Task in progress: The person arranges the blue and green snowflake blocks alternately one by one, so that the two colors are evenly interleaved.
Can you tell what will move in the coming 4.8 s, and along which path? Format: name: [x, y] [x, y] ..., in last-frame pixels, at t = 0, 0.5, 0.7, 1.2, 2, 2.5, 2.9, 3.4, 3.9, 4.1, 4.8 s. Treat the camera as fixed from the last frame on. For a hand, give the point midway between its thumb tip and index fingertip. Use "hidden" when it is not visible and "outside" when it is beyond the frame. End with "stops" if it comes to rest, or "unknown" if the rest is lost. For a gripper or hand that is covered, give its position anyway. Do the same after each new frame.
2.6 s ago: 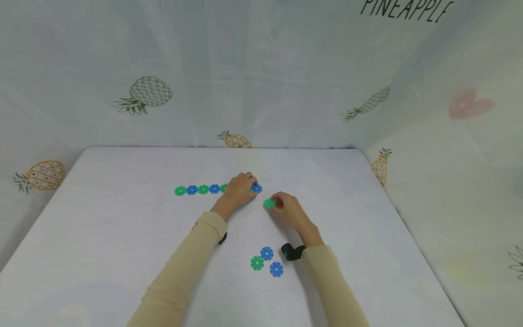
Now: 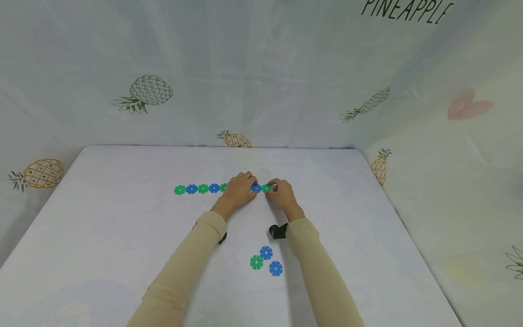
right hand: [268, 190] [268, 189] [268, 189] [269, 195] [271, 217] [273, 233] [277, 250] [281, 269] [280, 275] stops

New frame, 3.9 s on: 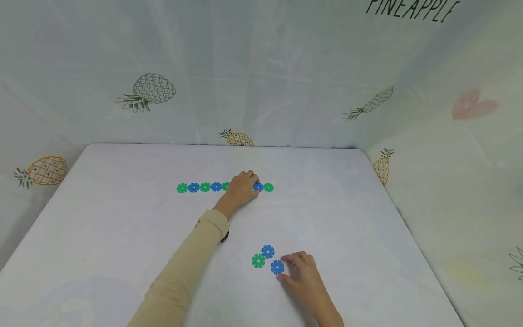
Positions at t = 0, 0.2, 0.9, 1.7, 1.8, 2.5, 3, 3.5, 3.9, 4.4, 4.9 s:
blue snowflake block: [278, 267] [278, 267] [278, 267] [278, 267] [278, 267] [278, 268] [279, 267] [278, 267] [278, 267] [282, 255] [289, 226]
left hand: [258, 188] [258, 188] [259, 188] [259, 188] [259, 188] [266, 188] stops
right hand: [282, 273] [281, 273] [281, 274] [281, 273] [281, 274] [281, 274] [281, 274] [282, 273] [282, 272] [286, 259] [294, 228]

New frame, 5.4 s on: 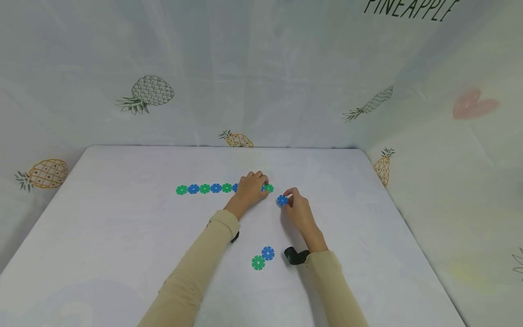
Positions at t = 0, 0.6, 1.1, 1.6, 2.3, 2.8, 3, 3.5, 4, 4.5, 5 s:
blue snowflake block: [282, 201] [281, 190] stops
right hand: [287, 201] [283, 190] [284, 189] [283, 190] [282, 190] [282, 189] [282, 189] [283, 189] [282, 199] [281, 215] [275, 231]

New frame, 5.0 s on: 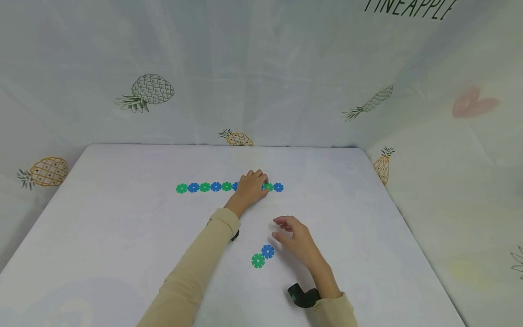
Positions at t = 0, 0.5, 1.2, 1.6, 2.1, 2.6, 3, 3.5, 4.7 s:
green snowflake block: [258, 261] [258, 261] [258, 261] [259, 260] [258, 260] [258, 261] [258, 260] [258, 260] [283, 224]
right hand: [274, 230] [267, 248] [260, 263] [257, 266] [258, 266] [258, 266] [257, 266] [258, 267] [286, 227]

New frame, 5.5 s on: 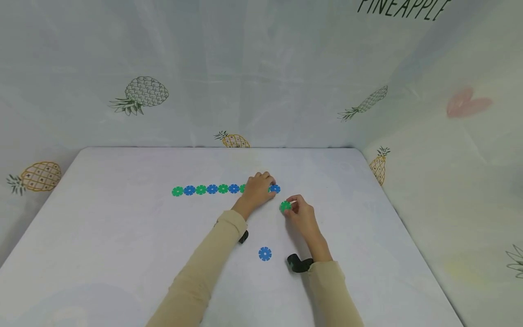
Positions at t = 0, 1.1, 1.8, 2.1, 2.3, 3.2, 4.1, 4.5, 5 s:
green snowflake block: [285, 206] [287, 189] stops
right hand: [288, 208] [289, 190] [289, 190] [289, 189] [288, 189] [289, 188] [282, 219] [272, 246] [266, 258]

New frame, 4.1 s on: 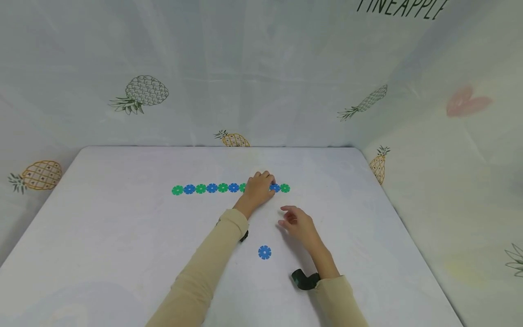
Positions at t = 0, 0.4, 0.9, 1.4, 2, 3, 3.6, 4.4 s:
blue snowflake block: [265, 252] [265, 252] [265, 251] [265, 252] [265, 252] [265, 252] [265, 252] [284, 224]
right hand: [281, 218] [271, 245] [265, 257] [265, 258] [265, 257] [265, 258] [266, 257] [287, 226]

